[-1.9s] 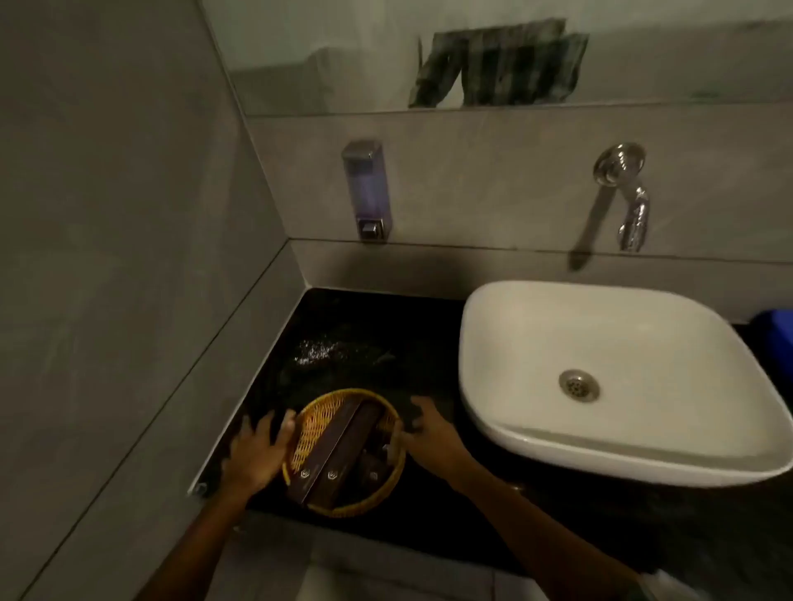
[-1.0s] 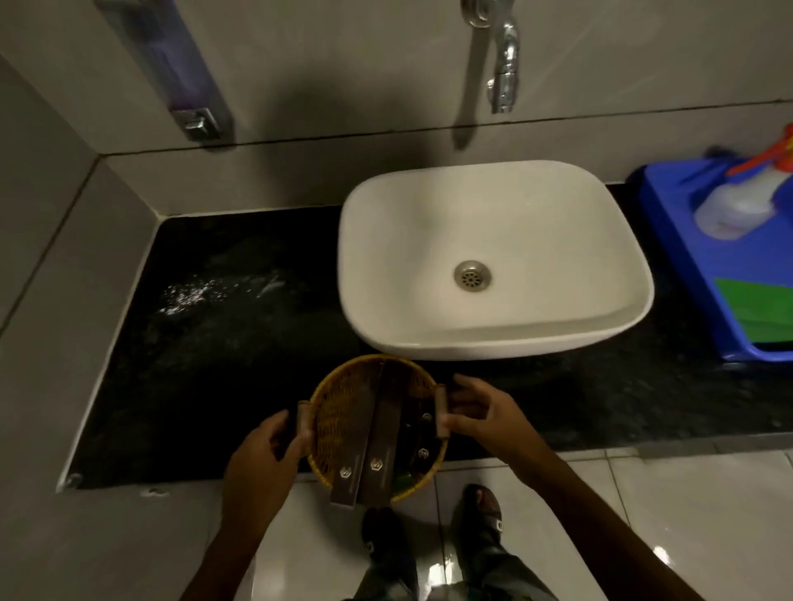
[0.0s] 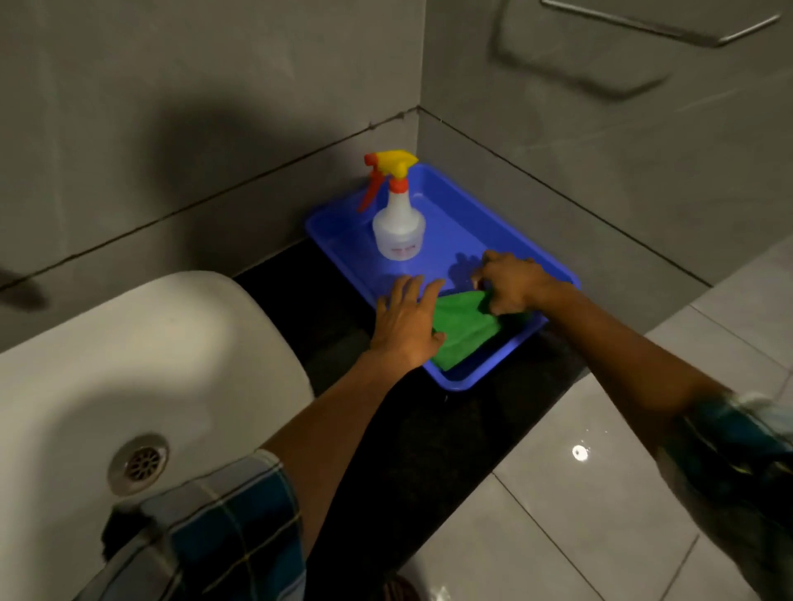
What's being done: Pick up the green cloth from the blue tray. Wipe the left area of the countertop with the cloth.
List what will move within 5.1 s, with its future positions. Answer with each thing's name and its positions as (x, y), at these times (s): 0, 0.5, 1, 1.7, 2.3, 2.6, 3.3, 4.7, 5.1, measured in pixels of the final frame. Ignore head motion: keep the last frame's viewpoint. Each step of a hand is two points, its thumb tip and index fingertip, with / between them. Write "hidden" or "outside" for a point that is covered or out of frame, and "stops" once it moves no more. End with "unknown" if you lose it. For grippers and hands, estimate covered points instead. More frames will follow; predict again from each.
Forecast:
green cloth: (468, 325) (231, 337) outside outside outside outside outside outside outside
left hand: (440, 337)/(437, 282) (149, 370)/(145, 347) outside outside outside outside outside outside outside
right hand: (491, 305)/(476, 289) (247, 257)/(248, 227) outside outside outside outside outside outside outside

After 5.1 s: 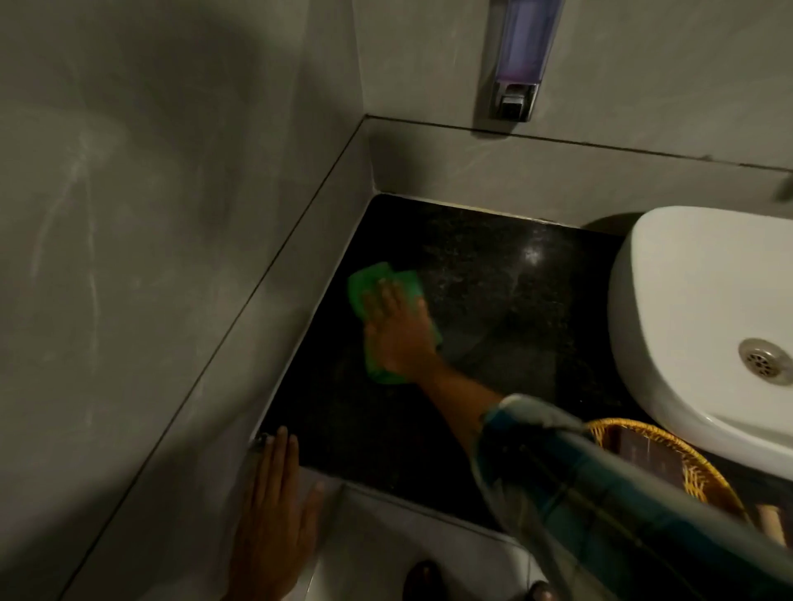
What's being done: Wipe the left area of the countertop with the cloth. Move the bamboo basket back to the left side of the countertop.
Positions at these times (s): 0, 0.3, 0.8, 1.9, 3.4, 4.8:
round woven bamboo basket with brown boxes: (663, 477) (663, 477) (663, 477) (663, 477) (663, 477) (457, 433)
green cloth: (392, 322) (511, 351) (455, 395) (375, 426) (477, 294) (477, 297)
left hand: (319, 478)/(292, 446) (331, 485)/(291, 436) (327, 483)/(288, 456) (314, 510)/(287, 463) (426, 296)/(430, 283) (393, 372)/(381, 356)
right hand: (372, 329)/(369, 297) (467, 356)/(484, 324) (429, 397)/(433, 355) (333, 439)/(328, 399) (510, 308)/(528, 280) (535, 436)/(557, 421)

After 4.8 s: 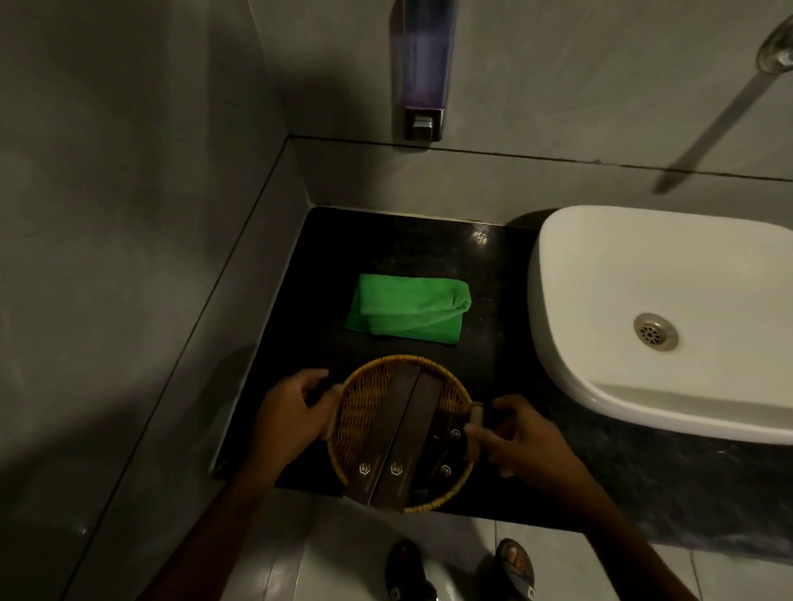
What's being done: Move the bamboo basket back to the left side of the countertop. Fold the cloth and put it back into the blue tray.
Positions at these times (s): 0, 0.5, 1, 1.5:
green cloth: (410, 307) (414, 305) (726, 317) outside
left hand: (339, 388)/(328, 373) (388, 297)/(369, 295) (656, 284)/(630, 252) outside
right hand: (468, 428)/(487, 411) (446, 293)/(455, 308) (781, 345)/(780, 330) outside

